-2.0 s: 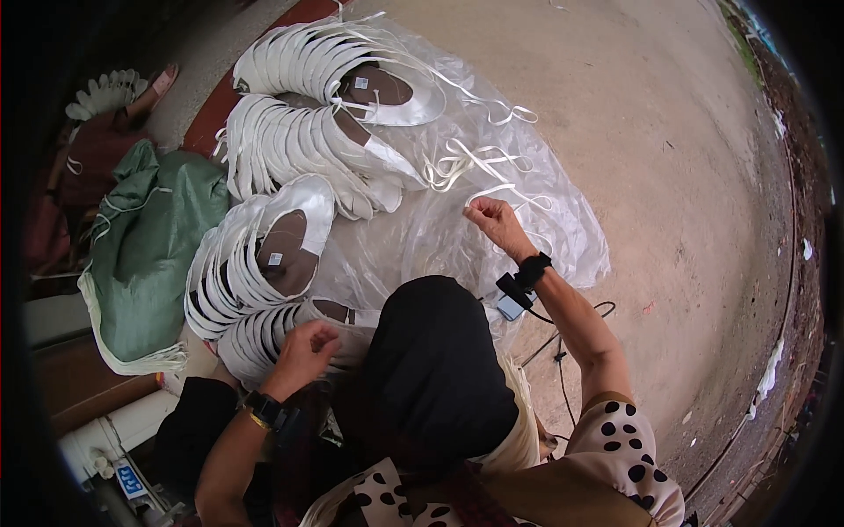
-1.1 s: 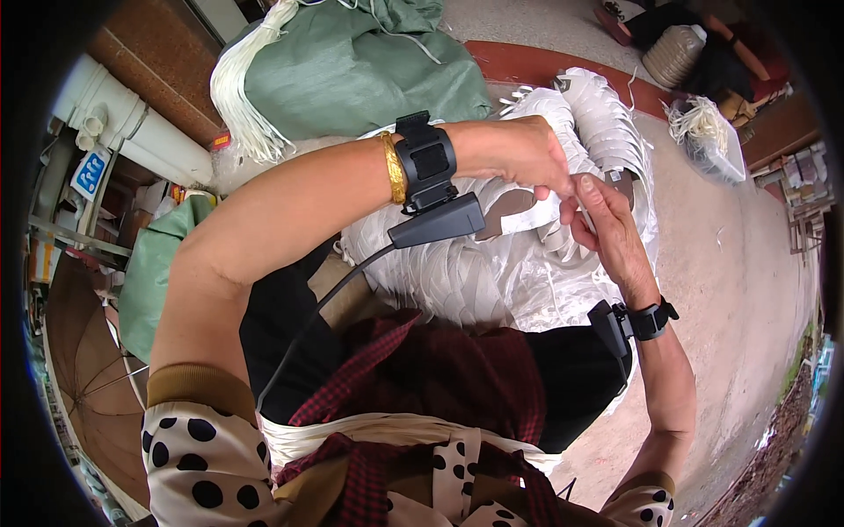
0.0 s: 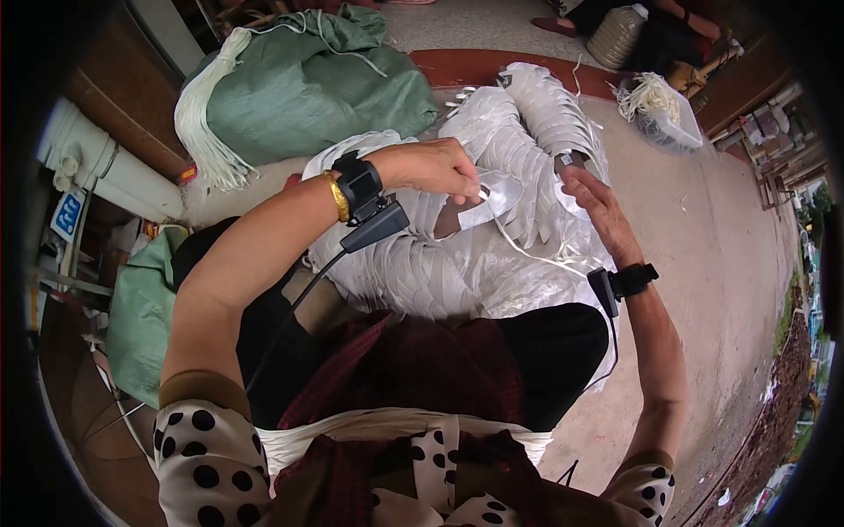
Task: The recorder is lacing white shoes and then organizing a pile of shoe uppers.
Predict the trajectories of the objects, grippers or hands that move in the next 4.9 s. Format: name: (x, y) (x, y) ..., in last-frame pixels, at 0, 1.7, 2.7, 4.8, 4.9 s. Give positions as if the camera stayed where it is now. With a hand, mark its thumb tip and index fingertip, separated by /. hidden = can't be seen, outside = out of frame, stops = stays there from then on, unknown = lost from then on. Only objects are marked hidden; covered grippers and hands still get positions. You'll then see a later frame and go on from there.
stack of white shoe uppers: (409, 274) (387, 266) (387, 275) (381, 257) (382, 257)
left hand: (469, 189)/(464, 194) (368, 258)/(370, 247) (370, 304)/(380, 289) (309, 229)/(305, 228) (308, 233)/(304, 232)
right hand: (579, 189)/(569, 179) (444, 295)/(433, 282) (446, 323)/(439, 315) (374, 264)/(375, 262) (374, 266)/(374, 262)

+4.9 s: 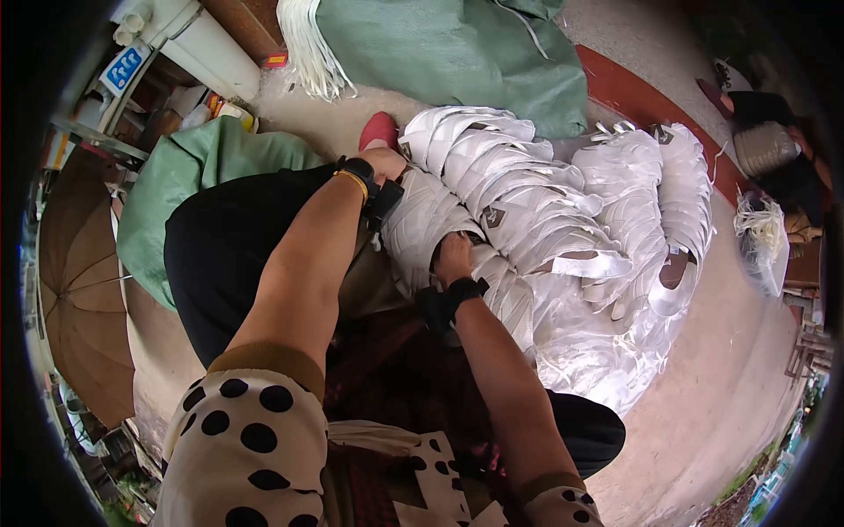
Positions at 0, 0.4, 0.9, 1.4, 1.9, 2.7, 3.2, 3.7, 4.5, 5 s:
white shoelace: hidden hidden hidden hidden hidden (404, 97) (389, 215) hidden hidden hidden
stack of white shoe uppers: (455, 250) (448, 251) (443, 248) (439, 250) (443, 249) (454, 270) stops
left hand: (386, 183)/(381, 179) (397, 189)/(391, 194) (372, 197)/(377, 198) (374, 204)/(373, 200) (391, 186)/(384, 187) (405, 67)/(394, 67) (413, 108)/(408, 112) (401, 135)/(405, 132) (427, 151)/(427, 150) (407, 154)/(417, 148)
right hand: (440, 250)/(442, 246) (434, 253)/(436, 243) (423, 247)/(424, 238) (421, 240)/(420, 232) (422, 239)/(421, 231) (510, 189)/(511, 187) (474, 168)/(471, 156) (451, 177)/(452, 173) (458, 179)/(455, 174) (454, 176)/(448, 162)

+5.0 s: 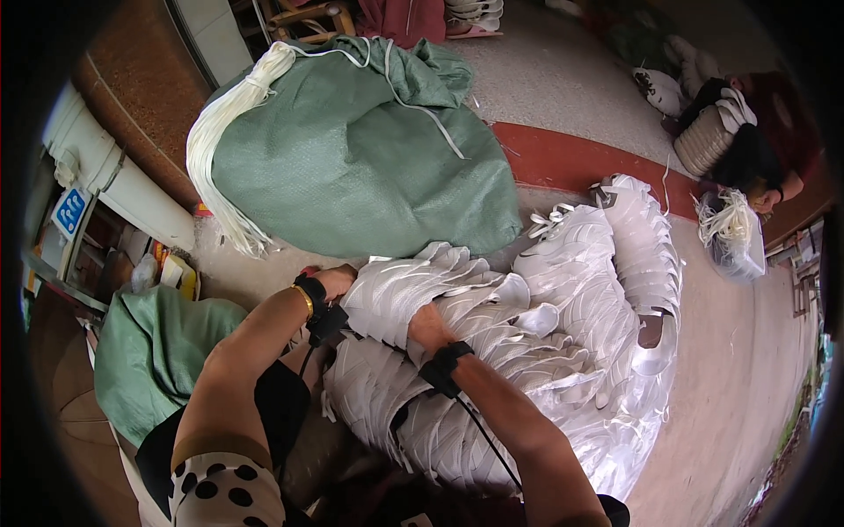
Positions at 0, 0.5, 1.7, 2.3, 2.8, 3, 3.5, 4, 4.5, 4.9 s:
white shoelace: hidden hidden (418, 313) (441, 300) (426, 287) (426, 289) (418, 294) (423, 296) (405, 299) (404, 301)
stack of white shoe uppers with brown lining: (468, 314) (466, 316) (471, 314) (465, 321) (453, 317) stops
left hand: (346, 301)/(355, 290) (332, 300)/(352, 292) (389, 311)/(392, 277) (440, 322)/(436, 313) (405, 309)/(402, 298) (407, 307)/(407, 298) (404, 319)/(407, 319) (411, 331)/(410, 327) (411, 315)/(396, 309) (389, 330)/(405, 326)
right hand: (395, 319)/(387, 303) (388, 308)/(381, 292) (422, 321)/(422, 318) (521, 396)/(515, 396) (485, 381)/(478, 363) (479, 391)/(469, 365) (459, 396)/(453, 364) (446, 389)/(443, 358) stops

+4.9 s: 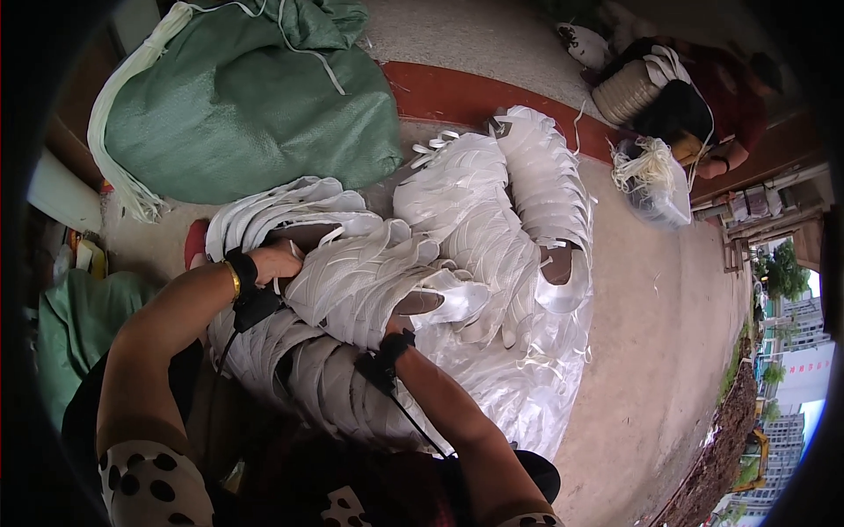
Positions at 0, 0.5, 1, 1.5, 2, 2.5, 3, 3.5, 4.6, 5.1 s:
white shoelace: (293, 249) (300, 248) (297, 249) hidden hidden hidden hidden hidden (415, 329) (411, 337)
stack of white shoe uppers with brown lining: (343, 266) (343, 266) (333, 268) (337, 269) (326, 280) (307, 279) (335, 285) (350, 291) outside outside
left hand: (281, 280)/(296, 276) (300, 267)/(295, 265) (310, 273)/(310, 274) (310, 269)/(312, 268) (263, 239)/(275, 217) (284, 256)/(256, 216) (408, 332)/(396, 259) (383, 301)/(399, 250) unknown
right hand: (338, 340)/(333, 310) (332, 335)/(329, 306) (332, 328)/(331, 301) (327, 318)/(327, 292) (331, 308)/(334, 284) (343, 314)/(348, 292) (341, 303)/(347, 284) (355, 300)/(360, 287) (395, 374)/(394, 371) (416, 332)/(410, 340)

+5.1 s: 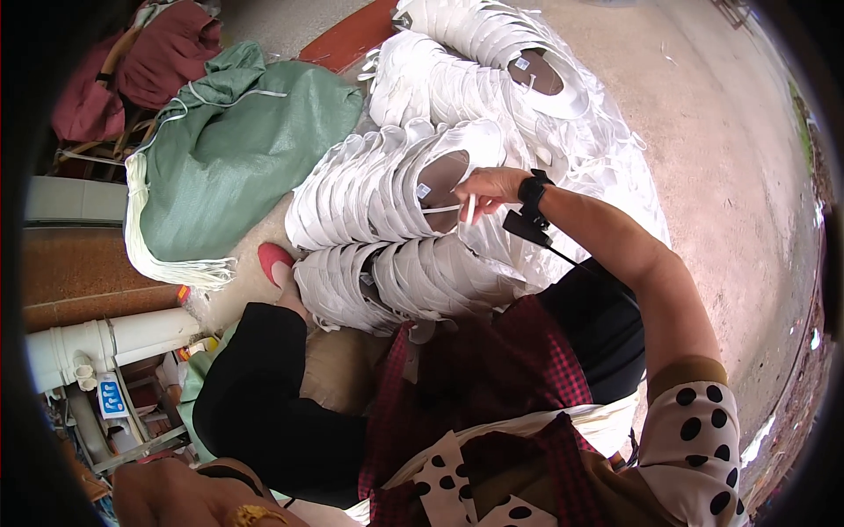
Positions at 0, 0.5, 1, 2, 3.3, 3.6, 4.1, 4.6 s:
white shoelace: (459, 207) (452, 207) (464, 209) (483, 202) (508, 84) (498, 95) (479, 163) (459, 166)
left hand: outside/(361, 484) (315, 228)/(308, 236) (340, 272)/(327, 273) (453, 206)/(454, 204) (448, 206)/(443, 206) (452, 224)/(448, 226) (464, 234)/(444, 239) (451, 201)/(449, 212)
right hand: (458, 199)/(463, 212) (449, 221)/(468, 232) (451, 269)/(421, 253) (482, 188)/(483, 198) (528, 74)/(522, 76) (516, 82)/(504, 88) (500, 102)/(501, 98) (459, 132)/(453, 152)

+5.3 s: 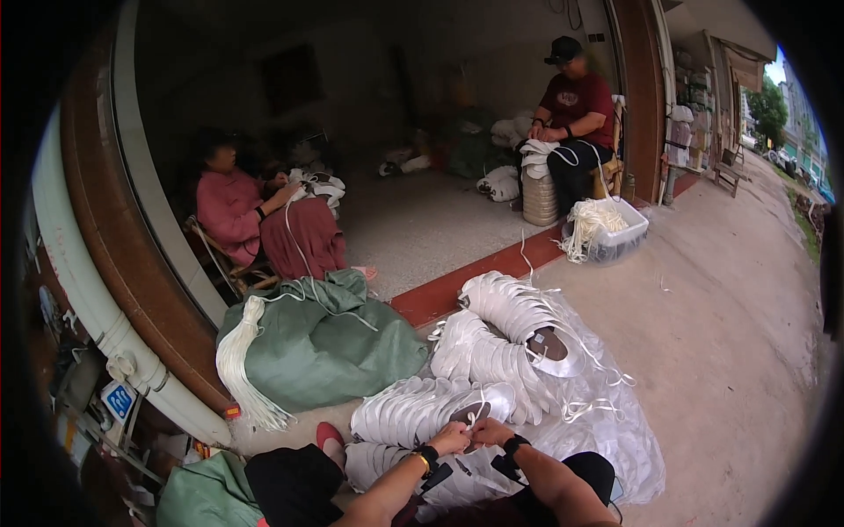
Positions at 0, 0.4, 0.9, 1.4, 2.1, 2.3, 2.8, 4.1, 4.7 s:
white shoelace: (473, 419) (459, 422) (468, 423) (476, 428) (475, 428) (472, 427) (451, 432) (480, 417) (464, 436)
left hand: (468, 440)/(467, 440) (466, 429)/(467, 439) (471, 431)/(471, 439) (470, 448)/(472, 446) (474, 433)/(471, 433) (469, 431)/(467, 432) (428, 441)/(424, 440) (478, 424)/(473, 427) (455, 452)/(452, 452)
right hand: (470, 435)/(471, 436) (464, 434)/(463, 431) (476, 440)/(485, 446) (470, 453)/(474, 457) (471, 445)/(470, 442) (473, 433)/(476, 443) (470, 439)/(479, 448) (445, 440)/(444, 435) (467, 437)/(469, 448)

